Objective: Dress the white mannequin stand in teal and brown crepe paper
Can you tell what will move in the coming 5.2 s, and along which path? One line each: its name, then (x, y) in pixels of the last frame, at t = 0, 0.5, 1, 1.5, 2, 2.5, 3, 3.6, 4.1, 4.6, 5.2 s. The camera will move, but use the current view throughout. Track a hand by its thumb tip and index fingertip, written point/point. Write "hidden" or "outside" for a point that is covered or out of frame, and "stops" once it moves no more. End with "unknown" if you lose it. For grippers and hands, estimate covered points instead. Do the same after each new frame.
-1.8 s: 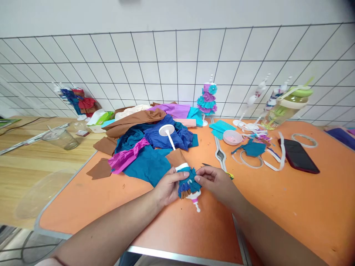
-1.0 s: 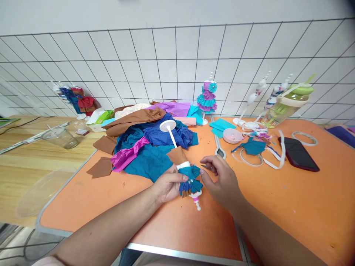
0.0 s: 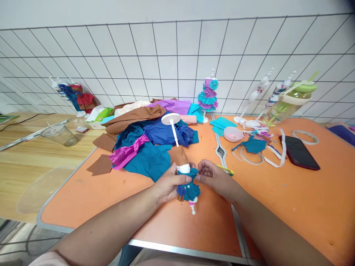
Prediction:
white mannequin stand dressed in teal and brown crepe paper: (185, 174) (183, 172) (183, 170) (183, 169) (184, 169) (186, 172) (187, 175) (189, 179) (190, 180) (190, 184) (187, 173)
left hand: (193, 181)/(192, 168) (190, 177)/(190, 162) (193, 170)/(185, 162) (194, 168)/(186, 162) (193, 172)/(191, 163) (189, 179)/(195, 168) (187, 186)/(196, 173) (187, 191)/(196, 174) (188, 193)/(201, 172) (192, 198)/(199, 177) (188, 173)/(192, 167)
right hand: (195, 177)/(199, 173) (195, 175)/(197, 177) (196, 176)/(196, 177) (195, 178)/(194, 180) (193, 183)/(191, 182) (199, 176)/(196, 172) (199, 181)/(194, 178) (200, 179)/(197, 179) (196, 185)/(197, 173) (196, 183)/(199, 174) (204, 175)/(196, 174)

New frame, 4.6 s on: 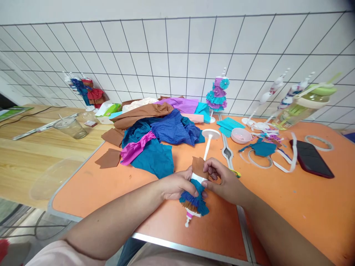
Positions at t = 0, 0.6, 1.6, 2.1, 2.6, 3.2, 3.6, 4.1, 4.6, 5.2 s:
white mannequin stand dressed in teal and brown crepe paper: (197, 183) (194, 171) (196, 184) (184, 178) (195, 140) (187, 144) (187, 145) (184, 145) (184, 151) (178, 160)
left hand: (199, 197)/(206, 176) (195, 172)/(199, 165) (195, 187)/(207, 174) (185, 188)/(194, 162) (180, 153)/(182, 137) (174, 146)/(173, 136) (171, 141)/(171, 142) (167, 141)/(169, 141) (163, 141)/(159, 138) (167, 141)/(180, 140)
right hand: (203, 182)/(206, 173) (212, 174)/(204, 173) (220, 156)/(219, 144) (215, 168)/(203, 160) (204, 167)/(199, 167) (190, 176)/(187, 173) (191, 175)/(188, 172) (192, 179)/(186, 178) (193, 184)/(185, 184) (194, 183)/(190, 182)

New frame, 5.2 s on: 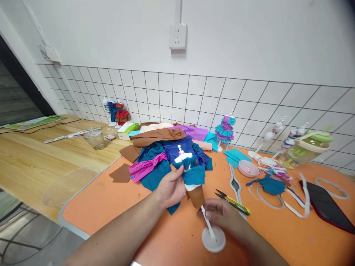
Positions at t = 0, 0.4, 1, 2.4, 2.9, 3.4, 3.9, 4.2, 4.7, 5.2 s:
white mannequin stand dressed in teal and brown crepe paper: (192, 183) (202, 194) (191, 185) (188, 205) (194, 186) (190, 185) (193, 184) (197, 183) (192, 180) (193, 184)
left hand: (186, 165)/(196, 165) (197, 182)/(202, 185) (186, 173)/(192, 167) (188, 204)/(197, 167) (198, 179)/(195, 164) (200, 190)/(192, 158) (200, 190)/(192, 161) (204, 191)/(200, 171) (198, 183)/(195, 166) (193, 176)/(193, 164)
right hand: (206, 210)/(200, 210) (220, 176)/(210, 183) (203, 189)/(206, 194) (192, 189)/(190, 186) (200, 176)/(204, 178) (206, 183)/(206, 181) (203, 182)/(205, 181) (204, 179)/(212, 181) (205, 180)/(206, 181) (206, 183)/(206, 180)

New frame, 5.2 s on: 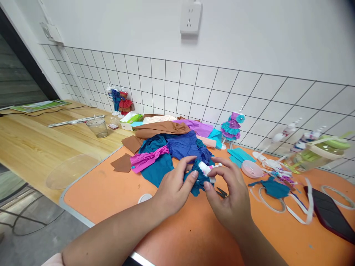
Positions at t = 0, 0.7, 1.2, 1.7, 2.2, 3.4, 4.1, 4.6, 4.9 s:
white mannequin stand dressed in teal and brown crepe paper: (195, 181) (193, 178) (193, 175) (193, 189) (180, 176) (194, 186) (196, 187) (195, 187) (194, 191)
left hand: (196, 172)/(196, 160) (201, 180)/(195, 158) (201, 174)/(197, 157) (202, 189)/(206, 172) (177, 163)/(196, 165) (206, 184)/(201, 167) (190, 165)/(205, 166) (194, 168)/(206, 170) (199, 176)/(205, 174)
right hand: (209, 181)/(210, 178) (208, 179)/(209, 177) (212, 177)/(216, 169) (215, 175)/(216, 173) (214, 176)/(214, 180) (207, 178)/(211, 187) (213, 175)/(212, 176) (206, 178)/(206, 179) (208, 177)/(208, 178)

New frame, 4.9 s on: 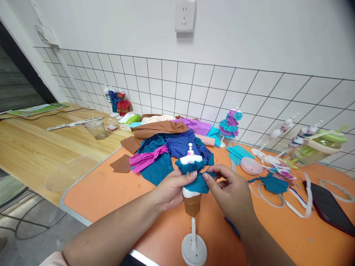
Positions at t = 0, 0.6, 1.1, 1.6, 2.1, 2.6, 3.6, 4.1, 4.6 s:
white mannequin stand dressed in teal and brown crepe paper: (192, 188) (195, 185) (191, 179) (188, 175) (193, 179) (195, 190) (183, 176) (177, 170) (190, 168)
yellow and green thread snips: (249, 207) (249, 207) (249, 207) (249, 207) (249, 207) hidden hidden hidden (230, 195)
left hand: (197, 173)/(203, 172) (196, 169)/(204, 167) (193, 181)/(194, 172) (182, 175)/(193, 157) (190, 185)/(197, 172) (197, 184)/(206, 172) (181, 161)/(192, 155) (183, 162)/(195, 157) (186, 158)/(196, 160)
right hand: (206, 174)/(207, 175) (205, 171)/(203, 173) (203, 179)/(202, 181) (199, 189)/(196, 189) (202, 185)/(202, 186) (200, 183)/(205, 174) (206, 173)/(207, 166) (202, 187)/(202, 183) (235, 200)/(239, 201)

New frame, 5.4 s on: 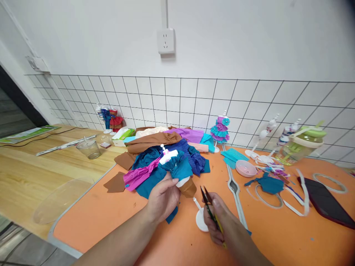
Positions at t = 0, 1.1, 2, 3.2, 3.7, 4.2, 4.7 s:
white mannequin stand dressed in teal and brown crepe paper: (180, 176) (175, 176) (176, 178) (175, 186) (187, 202) (195, 201) (208, 198)
yellow and green thread snips: (213, 215) (192, 195) (194, 197) (192, 205) (224, 202) (233, 204) (240, 199)
left hand: (179, 178)/(179, 174) (174, 178)/(184, 172) (173, 182)/(186, 174) (167, 173)/(181, 177) (191, 196)/(197, 194) (200, 198)/(201, 197) (212, 196)/(211, 189)
right hand: (214, 196)/(202, 203) (185, 195)/(188, 193) (186, 198)/(190, 196) (187, 209)/(189, 196) (222, 191)/(236, 214) (231, 190)/(253, 214) (240, 188)/(260, 206)

